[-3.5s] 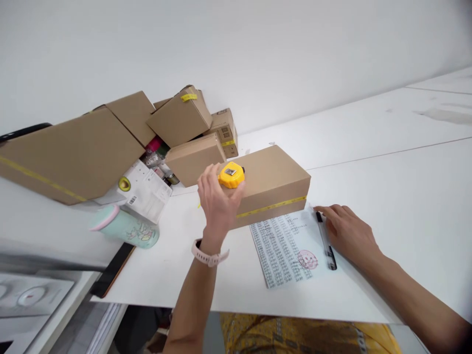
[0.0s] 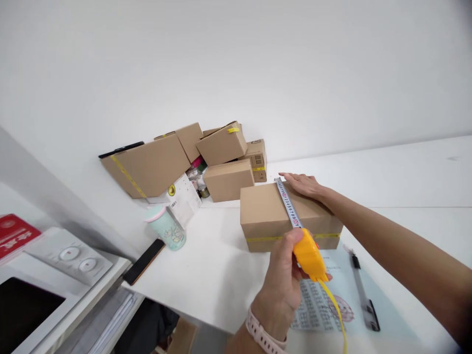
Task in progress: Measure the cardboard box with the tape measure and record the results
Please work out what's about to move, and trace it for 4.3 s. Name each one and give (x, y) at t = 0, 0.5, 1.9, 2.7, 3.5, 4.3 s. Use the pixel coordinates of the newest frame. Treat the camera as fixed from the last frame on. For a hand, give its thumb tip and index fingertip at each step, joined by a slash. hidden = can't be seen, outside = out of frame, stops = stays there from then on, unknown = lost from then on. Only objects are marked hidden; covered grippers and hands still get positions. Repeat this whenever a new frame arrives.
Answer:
yellow tape measure: (310, 256) (327, 265) (243, 245) (297, 273) (322, 238) (329, 247)
cardboard box with yellow tape stripe: (288, 215) (288, 215) (291, 213) (284, 201) stops
left hand: (303, 227)/(314, 237) (326, 245)/(323, 240) (242, 240)/(239, 229) (297, 265)/(288, 243) (313, 217)/(317, 224) (323, 227)/(321, 231)
right hand: (285, 173)/(280, 174) (281, 180)/(278, 180) (347, 209)/(334, 196) (305, 179)/(298, 175) (288, 161)/(279, 161) (286, 163)/(279, 170)

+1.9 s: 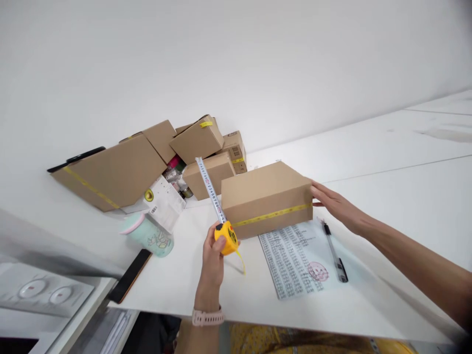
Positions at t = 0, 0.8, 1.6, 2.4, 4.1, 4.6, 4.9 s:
yellow tape measure: (226, 237) (275, 254) (295, 218) (302, 226) (310, 334) (308, 303) (231, 233)
cardboard box with yellow tape stripe: (267, 199) (262, 188) (261, 188) (262, 189) (292, 225) (292, 225) (288, 225)
left hand: (224, 233)/(222, 223) (272, 244)/(266, 226) (283, 198)/(289, 204) (292, 205)/(293, 209) (320, 353)/(313, 315) (318, 318)/(273, 244) (242, 237)/(230, 212)
right hand: (313, 186)/(303, 176) (277, 165)/(272, 162) (261, 150)/(253, 151) (259, 152)/(254, 160) unknown

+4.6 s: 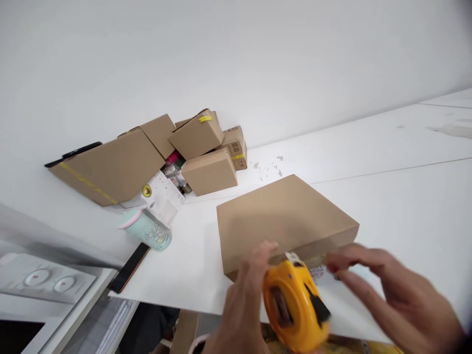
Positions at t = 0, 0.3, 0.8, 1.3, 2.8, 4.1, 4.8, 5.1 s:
yellow tape measure: (295, 305) (224, 230) (221, 196) (242, 181) stops
cardboard box with yellow tape stripe: (284, 224) (282, 224) (268, 197) (271, 189) stops
black and clear pen: (326, 244) (326, 244) (326, 244) (326, 244) (325, 216) stops
left hand: (301, 324)/(261, 246) (233, 236)/(222, 211) (227, 196)/(212, 187) (248, 183)/(247, 172) (304, 257)/(305, 247) stops
right hand: (341, 271)/(333, 256) (372, 205)/(346, 201) (302, 182)/(299, 174) (313, 212)/(318, 209) (301, 228)/(314, 235) (303, 232)/(314, 235) stops

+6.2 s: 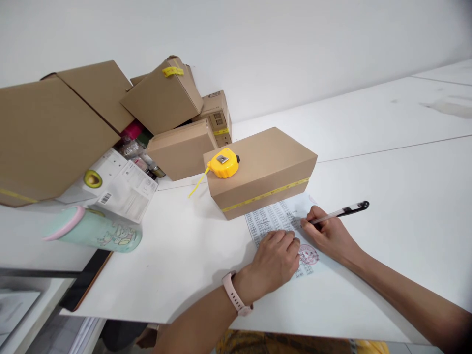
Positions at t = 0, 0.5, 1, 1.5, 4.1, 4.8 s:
black and clear pen: (336, 214) (335, 214) (336, 213) (336, 213) (315, 267) (315, 267)
left hand: (300, 253)/(300, 243) (300, 253)/(301, 243) (300, 254)/(301, 243) (300, 254)/(300, 243) (277, 328)/(282, 292) (293, 263)/(284, 244)
right hand: (301, 222)/(313, 227) (302, 222)/(313, 227) (303, 222)/(313, 226) (304, 221)/(314, 225) outside/(275, 314) (263, 286)/(251, 279)

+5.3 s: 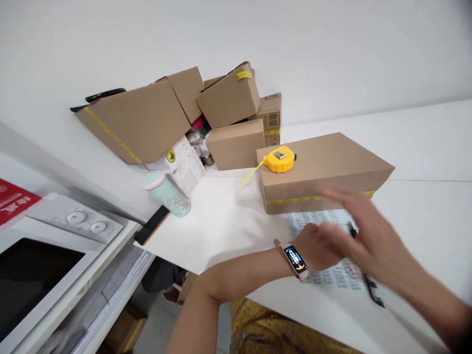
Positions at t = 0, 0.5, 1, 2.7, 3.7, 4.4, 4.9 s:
yellow tape measure: (280, 159) (275, 161) (338, 240) (391, 229) (237, 163) (242, 163) (251, 183)
left hand: (342, 238)/(343, 246) (328, 245)/(327, 248) (343, 255)/(341, 218) (428, 265)/(442, 190) (243, 152)/(239, 164) (250, 152)/(247, 162) (266, 181)/(264, 173)
right hand: (317, 217)/(311, 188) (267, 169)/(270, 151) (328, 252)/(364, 213) (435, 226)/(426, 220) (367, 138)/(362, 150) (348, 140)/(358, 150) unknown

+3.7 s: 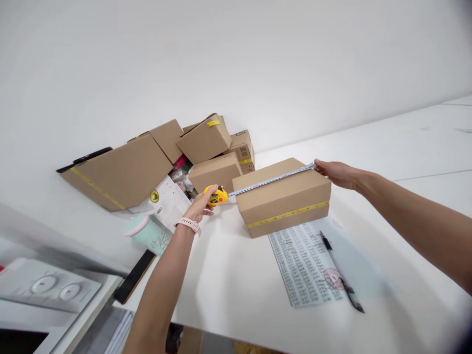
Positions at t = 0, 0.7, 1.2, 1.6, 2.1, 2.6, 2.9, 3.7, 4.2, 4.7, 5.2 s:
yellow tape measure: (216, 196) (220, 196) (226, 214) (322, 323) (317, 231) (306, 212) (308, 213) (233, 218) (286, 246) (288, 245) (285, 243)
cardboard box with yellow tape stripe: (282, 197) (282, 197) (282, 197) (282, 197) (282, 197) (282, 197) (282, 197) (284, 190) (285, 179) stops
left hand: (219, 186)/(219, 196) (225, 186)/(225, 193) (235, 211)/(236, 203) (334, 348)/(317, 302) (314, 206)/(309, 215) (296, 190)/(300, 199) (297, 190)/(302, 199) (233, 206)/(233, 203) (294, 240)/(288, 228) (293, 237)/(289, 231) (288, 236)/(286, 229)
right hand: (312, 162)/(312, 172) (300, 166)/(309, 172) unknown

